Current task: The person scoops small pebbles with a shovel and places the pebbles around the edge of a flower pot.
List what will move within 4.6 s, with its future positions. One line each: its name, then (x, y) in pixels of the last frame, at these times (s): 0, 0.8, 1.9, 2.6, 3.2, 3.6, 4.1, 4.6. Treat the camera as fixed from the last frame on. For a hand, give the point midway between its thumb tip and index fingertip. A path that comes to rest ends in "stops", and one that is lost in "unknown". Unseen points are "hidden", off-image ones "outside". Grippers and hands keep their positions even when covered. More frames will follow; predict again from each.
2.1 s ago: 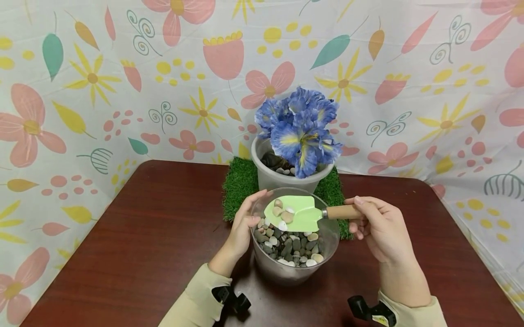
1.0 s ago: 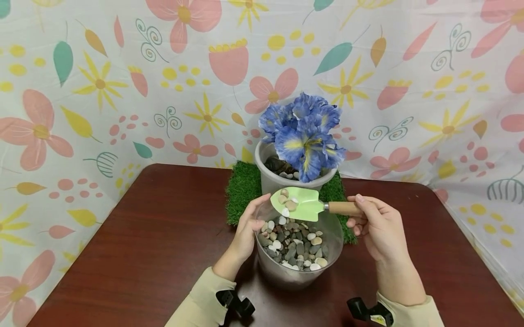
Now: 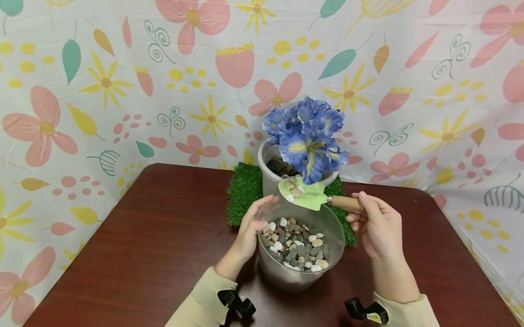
green shovel with wooden handle: (316, 197) (314, 191) (311, 188) (304, 183) (301, 179) (303, 181) (318, 188) (320, 190)
scoop of tan and white pebbles: (292, 190) (292, 181) (293, 176) (291, 174) (292, 175) hidden hidden hidden
right hand: (366, 193) (362, 189) (351, 191) (347, 181) (344, 166) (351, 172) (361, 189) (361, 202)

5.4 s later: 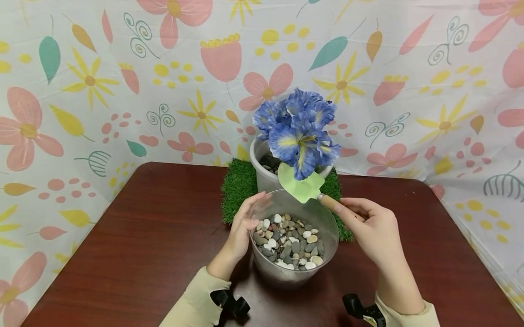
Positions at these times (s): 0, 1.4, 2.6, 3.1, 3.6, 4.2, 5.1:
green shovel with wooden handle: (309, 190) (309, 217) (296, 225) (292, 226) (292, 225) (290, 231) (287, 233)
right hand: (346, 203) (342, 224) (323, 235) (318, 233) (319, 233) (315, 237) (312, 239)

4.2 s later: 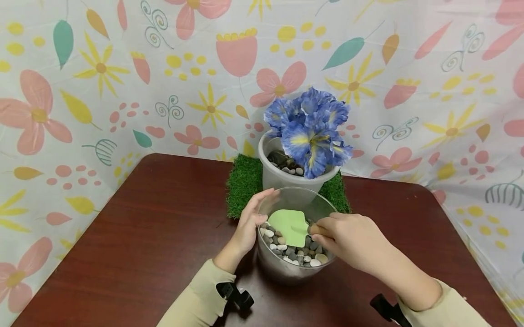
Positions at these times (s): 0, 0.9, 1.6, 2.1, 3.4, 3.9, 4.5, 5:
green shovel with wooden handle: (298, 229) (296, 231) (299, 238) (304, 242) (309, 241) (313, 237) (316, 231) (318, 225)
scoop of gray, white and red pebbles: hidden hidden (275, 243) (277, 240) (279, 236) (283, 230) (286, 223) (287, 216)
right hand: (323, 236) (320, 237) (323, 241) (333, 245) (340, 246) (346, 244) (347, 238) (348, 232)

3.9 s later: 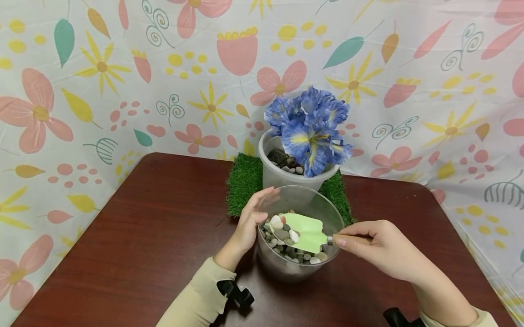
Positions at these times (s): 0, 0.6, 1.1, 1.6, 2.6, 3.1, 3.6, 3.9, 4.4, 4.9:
green shovel with wooden handle: (313, 235) (315, 229) (318, 223) (319, 219) (319, 202) (322, 197) (329, 193) (335, 191) (343, 186) (353, 179)
scoop of gray, white and red pebbles: (283, 228) (286, 222) (287, 214) (289, 208) (290, 193) (295, 187) (302, 184) (308, 181) (320, 181) (331, 174)
right hand: (345, 242) (347, 236) (348, 230) (347, 225) (348, 211) (351, 205) (356, 201) (361, 199) (369, 196) (378, 188)

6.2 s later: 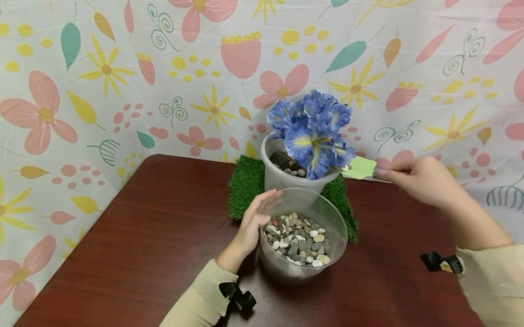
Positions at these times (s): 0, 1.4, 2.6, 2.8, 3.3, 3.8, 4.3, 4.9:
green shovel with wooden handle: (365, 169) (366, 155) (363, 153) (363, 155) (364, 161) (362, 168) (361, 174) (360, 184)
right hand: (397, 181) (391, 167) (385, 171) (382, 168) (384, 172) (382, 181) (379, 190) (376, 203)

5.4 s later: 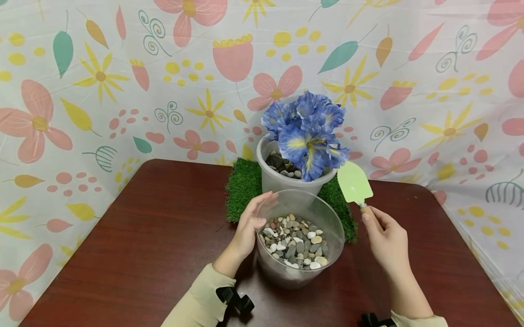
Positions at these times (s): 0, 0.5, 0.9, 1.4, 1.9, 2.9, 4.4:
green shovel with wooden handle: (358, 192) (357, 198) (358, 201) (352, 205) (355, 208) (346, 219) (344, 224)
right hand: (375, 210) (372, 217) (369, 220) (364, 223) (364, 226) (356, 231) (354, 239)

